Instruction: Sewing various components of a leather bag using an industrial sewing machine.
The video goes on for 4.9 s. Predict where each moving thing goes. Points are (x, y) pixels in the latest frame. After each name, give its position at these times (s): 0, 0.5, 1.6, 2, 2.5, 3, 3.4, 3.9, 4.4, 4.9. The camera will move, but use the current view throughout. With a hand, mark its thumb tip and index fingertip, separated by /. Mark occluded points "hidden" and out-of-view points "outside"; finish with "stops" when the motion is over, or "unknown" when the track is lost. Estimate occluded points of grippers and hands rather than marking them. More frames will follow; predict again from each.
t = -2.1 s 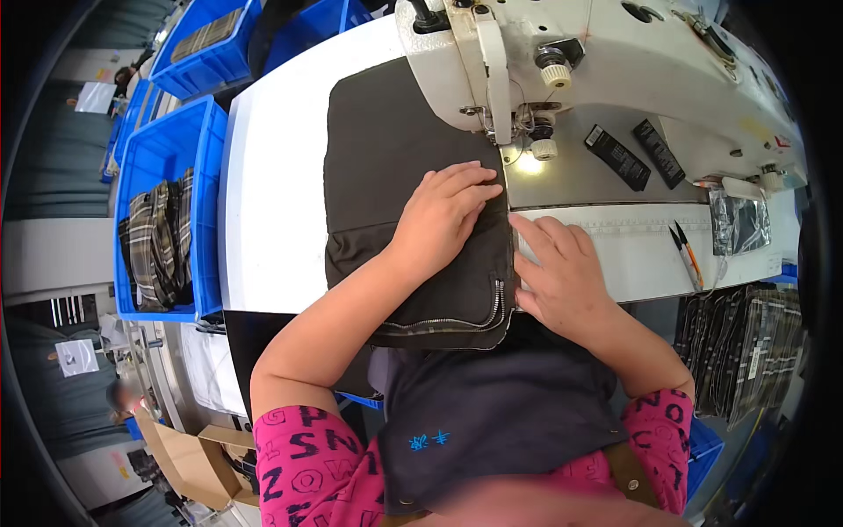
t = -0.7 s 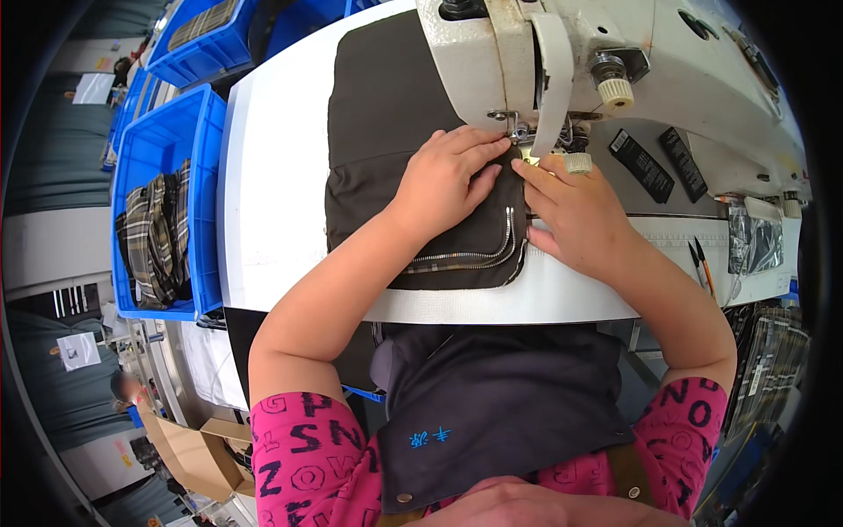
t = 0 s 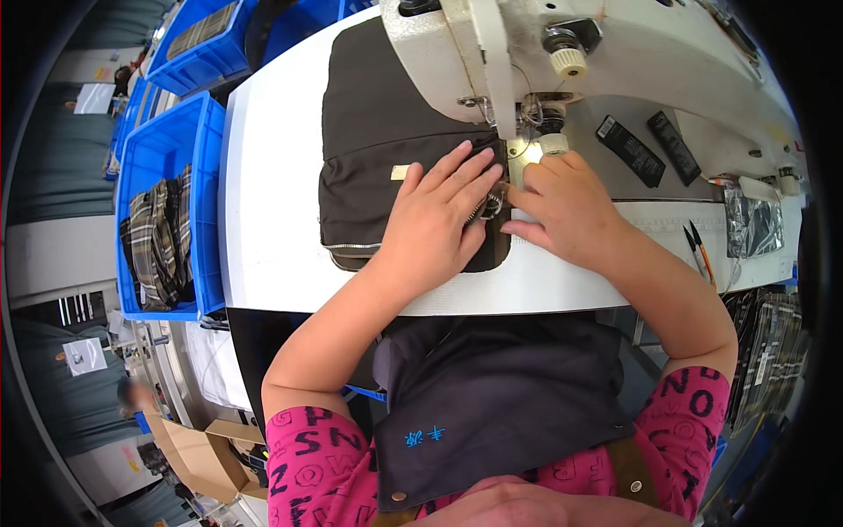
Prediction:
dark brown zippered bag panel: (411, 142) (412, 143) (406, 120) (408, 111) (411, 112) (411, 113) (410, 114) (409, 117) (402, 104) (400, 99)
left hand: (476, 226)/(492, 168) (469, 222)/(498, 189) (480, 195)/(499, 163) (483, 181)/(484, 170) (482, 173)/(487, 165) (480, 177)/(487, 164) (473, 202)/(493, 181) (482, 204)/(497, 180) (481, 186)/(496, 157) (478, 176)/(492, 147)
right hand: (516, 229)/(512, 193) (514, 245)/(517, 218) (516, 244)/(501, 207) (522, 218)/(513, 191) (502, 174)/(509, 158) (508, 175)/(511, 166) (522, 220)/(516, 209) (527, 230)/(503, 206) (521, 208)/(508, 191) (523, 195)/(505, 178)

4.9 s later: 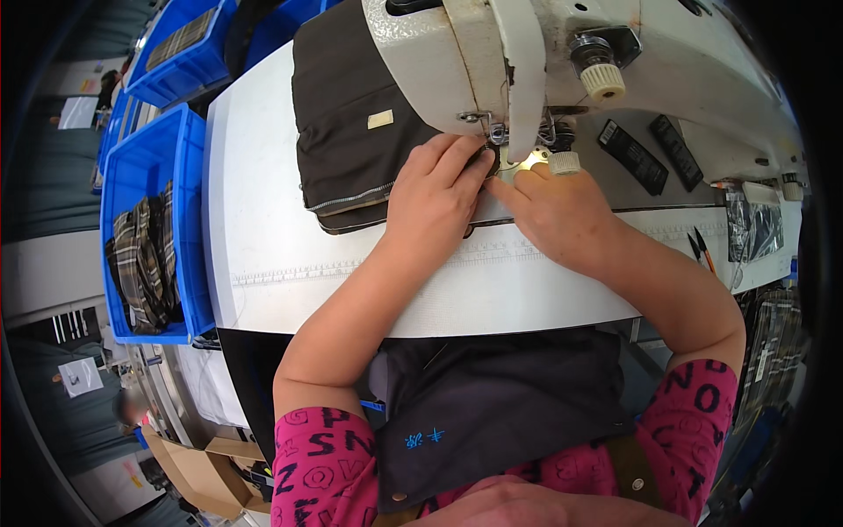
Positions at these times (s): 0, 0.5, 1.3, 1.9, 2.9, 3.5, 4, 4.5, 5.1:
dark brown zippered bag panel: (387, 105) (386, 106) (368, 113) (345, 156) (354, 192) (354, 200) (353, 200) (352, 206) (362, 217)
left hand: (474, 186)/(487, 156) (465, 199)/(479, 177) (454, 194)/(486, 171) (470, 192)/(491, 153) (479, 184)/(490, 153) (481, 207)/(481, 166) (465, 206)/(481, 170) (469, 198)/(495, 170) (479, 200)/(494, 160)
right hand: (521, 206)/(502, 188) (517, 218)/(494, 197) (524, 199)/(505, 175) (529, 193)/(506, 157) (530, 192)/(506, 165) (523, 205)/(511, 189) (522, 215)/(495, 199) (525, 220)/(498, 198) (532, 216)/(508, 190)

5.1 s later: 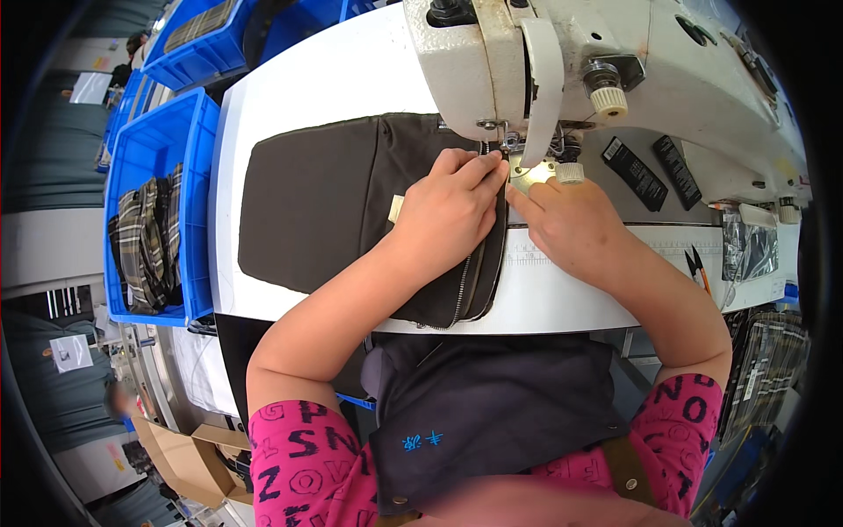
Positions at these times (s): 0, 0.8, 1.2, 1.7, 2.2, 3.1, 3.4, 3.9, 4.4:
dark brown zippered bag panel: (373, 211) (376, 209) (377, 184) (376, 171) (379, 173) (376, 168) (374, 151) (376, 145) (378, 144)
left hand: (487, 203)/(504, 167) (486, 243)/(506, 209) (485, 207)/(502, 175) (486, 204)/(500, 172) (485, 237)/(504, 213) (485, 241)/(510, 208) (477, 213)/(508, 180) (484, 198)/(494, 184) (483, 195)/(494, 187)
right hand: (536, 223)/(515, 197) (532, 258)/(521, 241) (533, 230)/(518, 208) (530, 235)/(517, 216) (527, 256)/(513, 241) (531, 252)/(524, 244) (530, 233)/(516, 216) (530, 227)/(501, 199) (526, 229)/(504, 204)

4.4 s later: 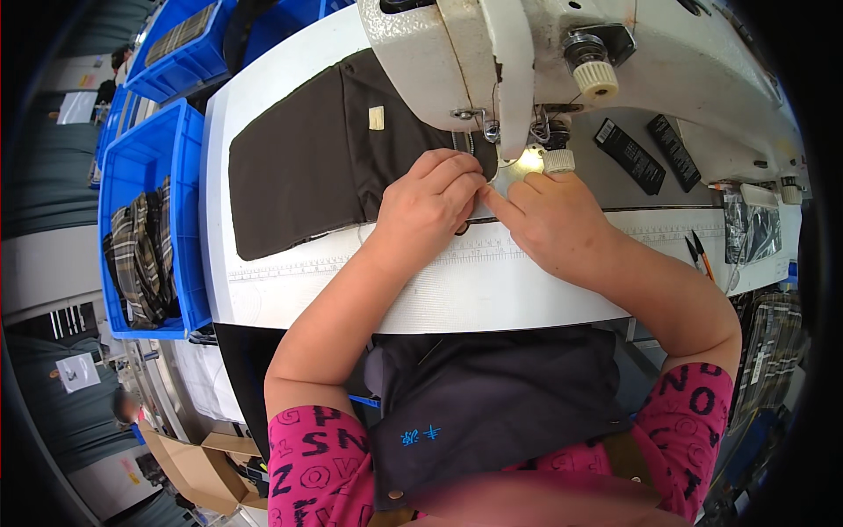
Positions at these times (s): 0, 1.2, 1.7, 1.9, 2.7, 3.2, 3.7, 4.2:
dark brown zippered bag panel: (358, 145) (347, 178) (351, 199) (352, 203) (374, 233) (391, 236) (396, 237) (405, 231)
left hand: (471, 189)/(481, 180) (472, 186)/(482, 161) (479, 185)/(480, 156) (452, 171)/(478, 150) (434, 174)/(450, 165) (448, 180)/(461, 170) (461, 196)/(471, 177) (463, 193)/(467, 178)
right hand: (518, 221)/(493, 197) (527, 199)/(505, 160) (533, 198)/(509, 164) (528, 195)/(501, 159) (518, 214)/(493, 184) (515, 222)/(493, 203) (528, 221)/(508, 203) (532, 199)/(514, 180)

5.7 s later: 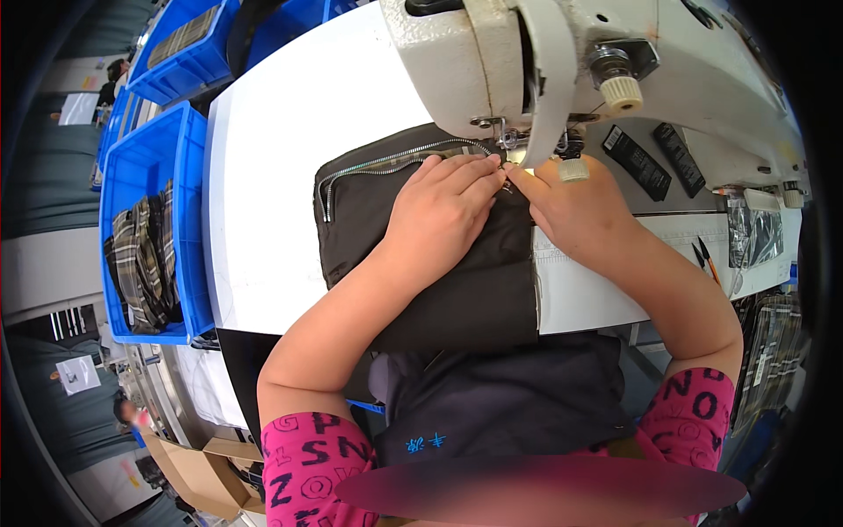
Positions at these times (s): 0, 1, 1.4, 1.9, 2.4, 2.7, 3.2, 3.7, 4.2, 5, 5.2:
dark brown zippered bag panel: (428, 240) (433, 240) (433, 238) (434, 236) (434, 237) (419, 233) (410, 225) stops
left hand: (487, 198)/(499, 172) (452, 170)/(476, 154) (458, 167)/(472, 161) (460, 178)/(489, 170) (470, 191)/(498, 178) (467, 191)/(493, 179) (461, 165)/(487, 157) (452, 154)/(484, 145) (460, 198)/(485, 177) (464, 202)/(489, 186) (468, 200)/(494, 185)
right hand: (537, 205)/(513, 174) (533, 209)/(521, 175) (529, 230)/(521, 218) (532, 228)/(523, 213) (529, 215)/(531, 215) (521, 224)/(527, 219) (519, 230)/(507, 179) (513, 220)/(508, 170) (509, 224)/(517, 179) (519, 237)/(511, 205) (524, 238)/(513, 226)

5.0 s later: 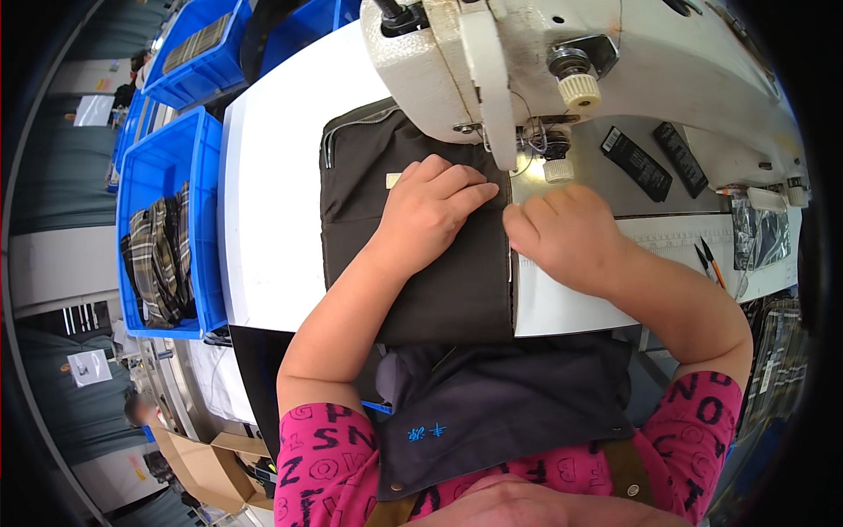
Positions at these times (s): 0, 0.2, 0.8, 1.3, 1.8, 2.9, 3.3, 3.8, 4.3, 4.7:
dark brown zippered bag panel: (416, 227) (417, 223) (417, 229) (419, 217) (420, 220) (423, 220) (424, 216) (421, 212) (419, 214) (420, 203)
left hand: (467, 204)/(491, 188) (471, 202)/(495, 187) (484, 215)/(500, 190) (482, 178)/(494, 157) (477, 192)/(510, 173) (486, 187)/(499, 168) (483, 180)/(496, 157) (480, 189)/(494, 164) (482, 226)/(505, 194) (481, 207)/(503, 175)
right hand: (521, 239)/(513, 207) (526, 240)/(514, 228) (528, 244)/(519, 233) (522, 220)/(509, 194) (517, 226)/(516, 195) (525, 238)/(518, 206) (533, 236)/(522, 200) (527, 236)/(523, 203) (529, 256)/(519, 217) (527, 252)/(516, 206)

